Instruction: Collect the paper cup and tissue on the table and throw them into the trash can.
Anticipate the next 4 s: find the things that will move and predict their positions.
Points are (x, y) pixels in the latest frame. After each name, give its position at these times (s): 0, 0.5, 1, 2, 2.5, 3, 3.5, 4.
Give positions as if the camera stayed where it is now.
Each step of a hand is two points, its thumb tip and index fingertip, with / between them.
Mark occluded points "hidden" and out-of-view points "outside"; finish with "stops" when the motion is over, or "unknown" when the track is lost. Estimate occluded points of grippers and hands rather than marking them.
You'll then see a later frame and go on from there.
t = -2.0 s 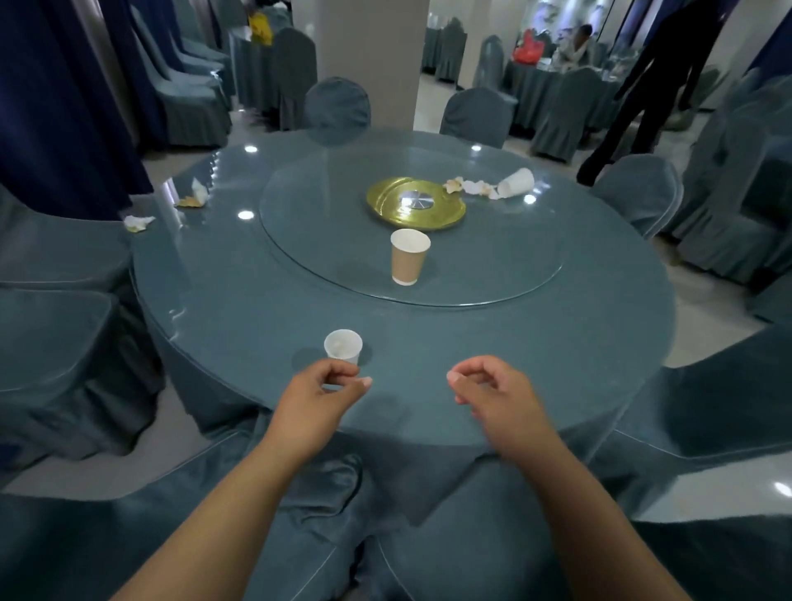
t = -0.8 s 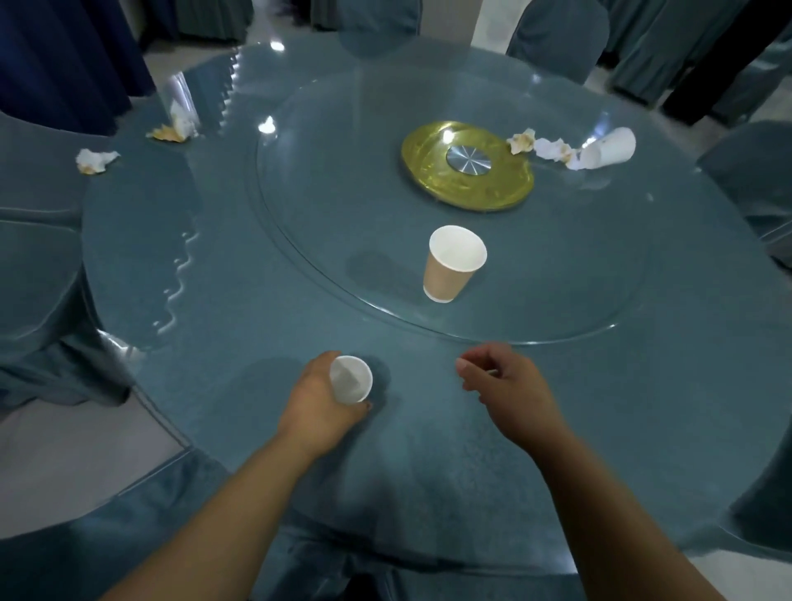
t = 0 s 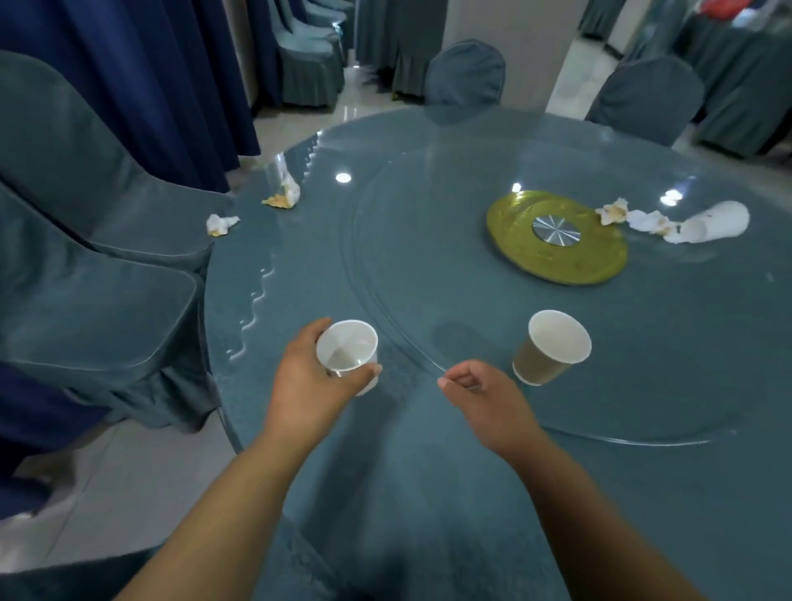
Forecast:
small white paper cup: (348, 352) (435, 385) (481, 408) (529, 364) (526, 342) stops
large white paper cup: (717, 222) (717, 222) (717, 222) (717, 222) (717, 222) (717, 222) (717, 222) (595, 362)
left hand: (376, 365)/(335, 319) (455, 408)/(433, 365) (497, 438)/(489, 394) (556, 393)/(527, 351) (546, 363)/(526, 329) (549, 357)/(529, 322) (554, 364)/(532, 327) (552, 362)/(527, 324)
right hand: (438, 380)/(442, 384) (552, 446)/(589, 419) (550, 462)/(590, 421) (583, 438)/(595, 408) (597, 411)/(622, 382) (590, 393)/(605, 365) (627, 391)/(663, 348) (623, 379)/(657, 345)

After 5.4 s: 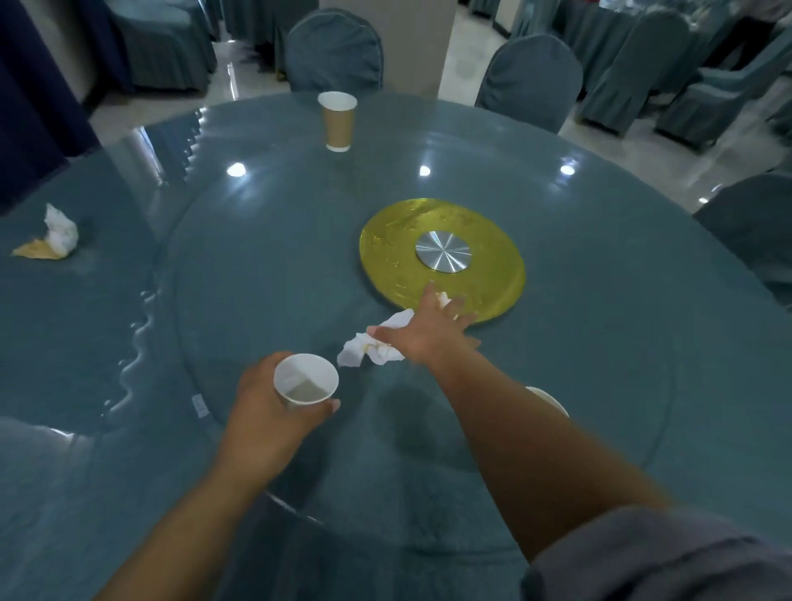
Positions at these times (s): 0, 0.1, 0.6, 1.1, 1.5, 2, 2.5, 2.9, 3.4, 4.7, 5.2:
small white paper cup: (306, 382) (285, 374) (231, 388) (209, 454) (200, 460) (187, 478) (237, 479) (242, 467) (344, 455) (391, 471) (382, 478)
large white paper cup: (548, 400) (548, 400) (548, 400) (548, 400) (334, 395) (367, 394) (408, 424) (385, 400) (522, 429) (530, 461) (504, 442)
bunch of crumpled stained tissues: (385, 340) (365, 334) (303, 321) (319, 436) (284, 476) (319, 525) (413, 557) (391, 508) (635, 559) outside outside
left hand: (340, 401)/(312, 370) (320, 393)/(289, 363) (271, 405)/(235, 377) (253, 470)/(198, 413) (241, 478)/(183, 421) (230, 498)/(170, 437) (279, 501)/(223, 435) (283, 488)/(229, 421) (381, 482)/(335, 411) (431, 508)/(382, 424) (424, 510)/(374, 425)
right hand: (365, 330)/(432, 282) (349, 325)/(414, 281) (326, 327)/(327, 318) (328, 388)/(373, 309) (304, 433)/(355, 332) (338, 429)/(390, 370) (385, 456)/(432, 401) (357, 429)/(407, 366) (505, 450)/(555, 408) (526, 492)/(577, 451) (490, 482)/(545, 421)

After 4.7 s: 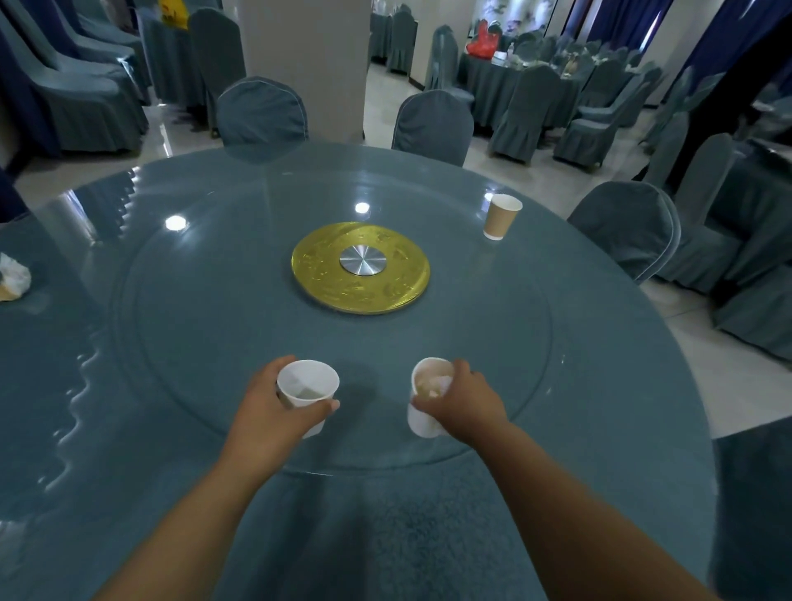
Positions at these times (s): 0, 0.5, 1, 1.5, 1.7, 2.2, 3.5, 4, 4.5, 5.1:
small white paper cup: (308, 387) (300, 387) (343, 376) (388, 376) (393, 378) (403, 381) (398, 400) (260, 449) outside hidden
brown paper cup: (501, 217) (501, 217) (501, 217) (501, 217) (501, 217) (501, 217) hidden (267, 502) outside hidden
large white paper cup: (429, 394) (403, 378) (483, 349) (565, 334) (588, 321) (569, 316) (410, 381) (263, 421) outside hidden
bunch of crumpled stained tissues: (438, 387) (414, 372) (510, 350) (597, 338) (615, 331) (590, 322) (497, 380) (394, 402) (219, 494) outside
left hand: (336, 403)/(301, 360) (329, 400)/(293, 357) (371, 395)/(337, 349) (418, 401)/(383, 353) (418, 403)/(391, 353) (426, 410)/(396, 349) (434, 427)/(391, 359) (294, 459)/(235, 400) outside unknown
right hand: (413, 399)/(451, 371) (380, 388)/(422, 349) (470, 347)/(507, 335) (555, 331)/(586, 330) (575, 321)/(617, 318) (554, 318)/(594, 309) (483, 353)/(483, 367) (372, 377)/(377, 386) (181, 482)/(196, 466) outside

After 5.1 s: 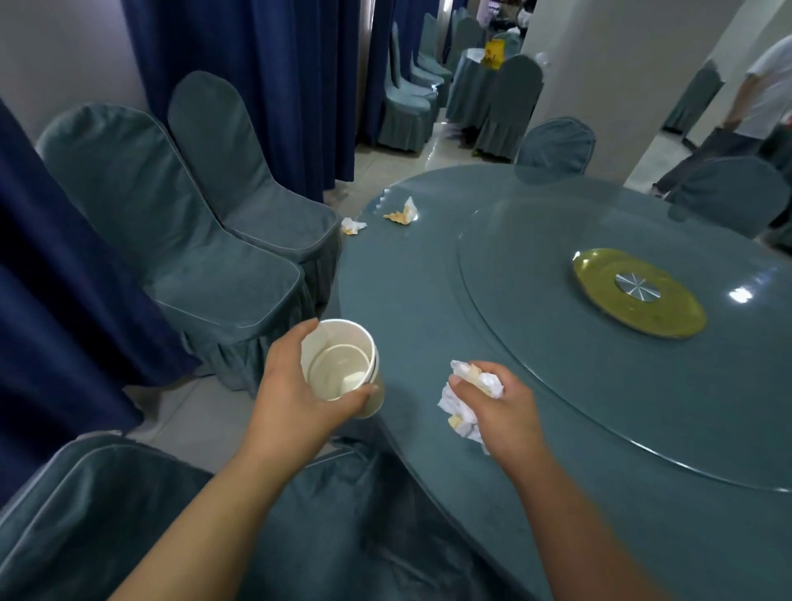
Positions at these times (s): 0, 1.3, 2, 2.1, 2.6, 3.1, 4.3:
small white paper cup: (338, 371) outside (90, 207) (124, 197) (230, 155) (319, 155) (333, 158)
brown paper cup: (368, 397) outside (41, 203) (87, 194) (213, 153) (315, 145) (331, 145)
large white paper cup: (343, 344) outside (97, 191) (131, 183) (236, 147) (326, 150) (338, 153)
bunch of crumpled stained tissues: (468, 398) (111, 464) (218, 287) (231, 271) (289, 219) (395, 197) (364, 226)
left hand: (372, 391)/(326, 320) outside (97, 227)/(109, 176) (133, 216)/(139, 168) (234, 164)/(245, 141) (327, 167)/(326, 142) (337, 156)/(340, 153)
right hand: (449, 380)/(457, 372) (98, 434)/(125, 415) (209, 278)/(223, 270) (225, 264)/(233, 259) (286, 213)/(294, 212) (381, 195)/(404, 195) (336, 236)/(356, 229)

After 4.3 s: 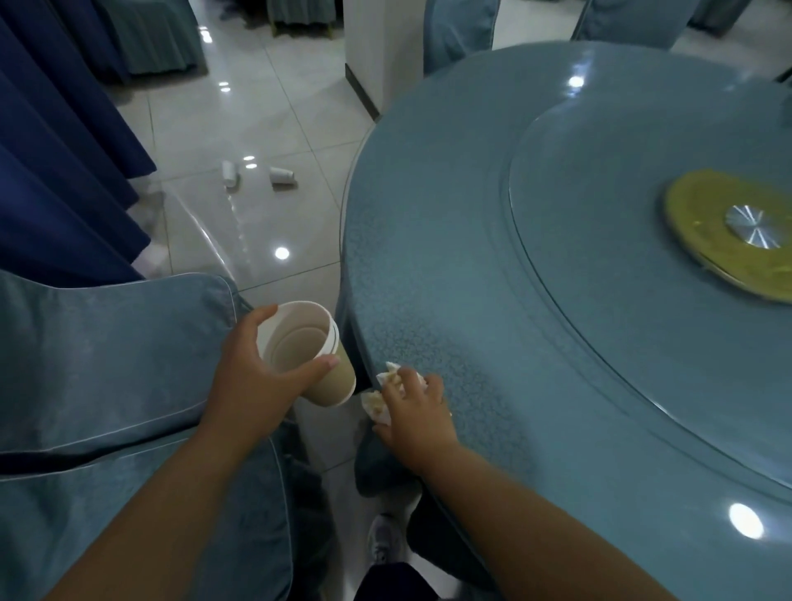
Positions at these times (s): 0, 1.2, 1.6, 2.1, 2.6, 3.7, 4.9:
small white paper cup: (299, 349) outside hidden hidden hidden hidden hidden
brown paper cup: (330, 382) outside hidden hidden hidden hidden hidden
large white paper cup: (301, 327) outside hidden hidden hidden hidden hidden
bunch of crumpled stained tissues: (398, 378) outside hidden hidden hidden hidden hidden
left hand: (334, 362)/(280, 301) outside unknown
right hand: (375, 444)/(387, 392) outside unknown

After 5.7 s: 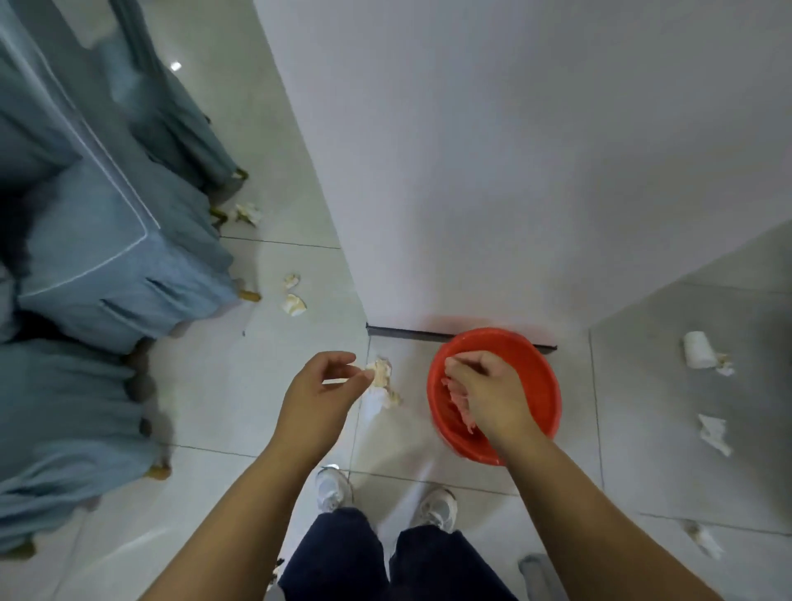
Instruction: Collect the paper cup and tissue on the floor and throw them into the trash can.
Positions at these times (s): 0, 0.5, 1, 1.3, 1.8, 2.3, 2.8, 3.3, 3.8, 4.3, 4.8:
left hand: (367, 365)/(358, 353) outside outside outside outside (154, 78)/(148, 66) (214, 46)/(210, 40) outside outside outside outside
right hand: (442, 359)/(445, 360) (94, 272)/(92, 273) outside outside outside (208, 59)/(205, 58) (254, 46)/(252, 46) outside outside outside outside

